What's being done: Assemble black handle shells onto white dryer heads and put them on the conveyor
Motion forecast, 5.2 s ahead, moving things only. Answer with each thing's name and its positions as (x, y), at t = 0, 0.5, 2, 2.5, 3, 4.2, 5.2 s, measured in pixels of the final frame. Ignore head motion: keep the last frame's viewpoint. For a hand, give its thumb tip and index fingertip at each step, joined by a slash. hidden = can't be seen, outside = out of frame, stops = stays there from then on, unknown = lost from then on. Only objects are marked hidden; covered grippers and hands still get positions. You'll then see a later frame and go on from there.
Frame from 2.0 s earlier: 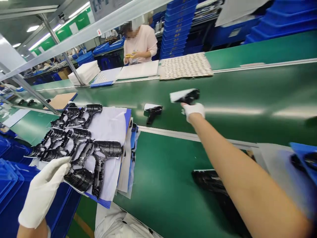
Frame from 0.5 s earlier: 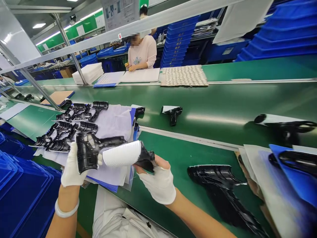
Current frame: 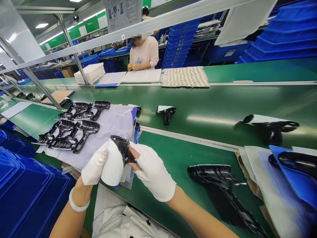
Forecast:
black dryer shell half: (119, 143) (119, 177) (141, 169) (146, 154) (141, 160) (136, 170) (143, 175)
black and white dryer shell half: (114, 164) (128, 160) (143, 158) (145, 168) (141, 175) (136, 181) (144, 188)
left hand: (106, 145)/(119, 142) (137, 197)/(125, 141) (115, 151)/(120, 141) (152, 178)/(126, 143) (153, 187)/(128, 142) (115, 146)/(124, 141) (125, 160)/(126, 141)
right hand: (130, 159)/(125, 146) (125, 163)/(129, 180) (140, 197)/(139, 194) unknown

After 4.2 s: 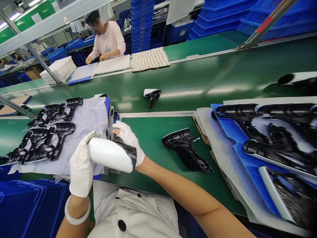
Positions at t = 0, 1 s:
black and white dryer shell half: (114, 167) (120, 169)
left hand: (84, 141)/(95, 134) (93, 151)/(96, 133)

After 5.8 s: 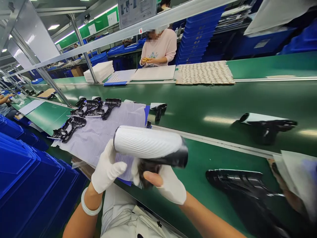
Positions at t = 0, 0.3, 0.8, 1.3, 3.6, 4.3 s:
black dryer shell half: (150, 134) (127, 167) (138, 156) (144, 161) (154, 168) (157, 175)
black and white dryer shell half: (151, 147) (136, 155) (138, 146) (144, 151) (153, 183) (158, 188)
left hand: (127, 160)/(127, 140) (147, 183)/(129, 137) (137, 165)/(121, 137) (135, 163)/(121, 137) (154, 173)/(136, 143) (164, 190)/(138, 145)

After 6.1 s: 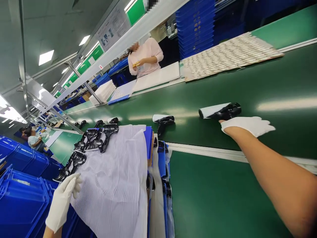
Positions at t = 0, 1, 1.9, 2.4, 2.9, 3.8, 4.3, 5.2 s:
black dryer shell half: (94, 143) (80, 158) (104, 203) outside (142, 189) (109, 225) (126, 234) (140, 216)
black and white dryer shell half: (109, 131) (107, 131) (112, 210) (108, 211) (137, 206) (114, 209) (121, 221) outside
left hand: (77, 177)/(79, 175) (72, 161)/(71, 154) (84, 206)/(108, 188) (86, 215)/(109, 193) (84, 228)/(110, 202) outside/(99, 197) outside/(100, 193) outside/(105, 207)
right hand: (214, 119)/(224, 126) (110, 134)/(109, 136) (139, 220)/(116, 212) (135, 218)/(118, 212) (125, 224)/(121, 211) (143, 222)/outside outside outside

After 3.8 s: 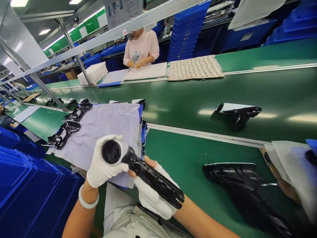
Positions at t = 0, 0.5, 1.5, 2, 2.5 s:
black dryer shell half: (115, 161) (131, 160) (138, 154) (147, 162) (147, 176)
black and white dryer shell half: (121, 150) (132, 150) (138, 167) (148, 178) (148, 190)
left hand: (131, 167)/(115, 139) (118, 160)/(113, 139) (142, 180)/(120, 144) (147, 183)/(126, 146) (157, 198)/(131, 146)
right hand: (139, 157)/(131, 176) (138, 185)/(135, 187) (127, 187)/(138, 191) unknown

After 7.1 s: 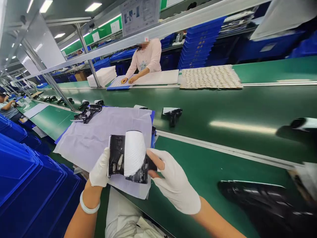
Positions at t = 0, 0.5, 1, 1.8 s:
black dryer shell half: hidden (129, 184) (156, 141) (148, 163)
black and white dryer shell half: (135, 155) (130, 163) (157, 153) (148, 154)
right hand: (150, 163)/(143, 148) (148, 165)/(135, 160) (153, 171)/(141, 169) (166, 167)/(148, 185)

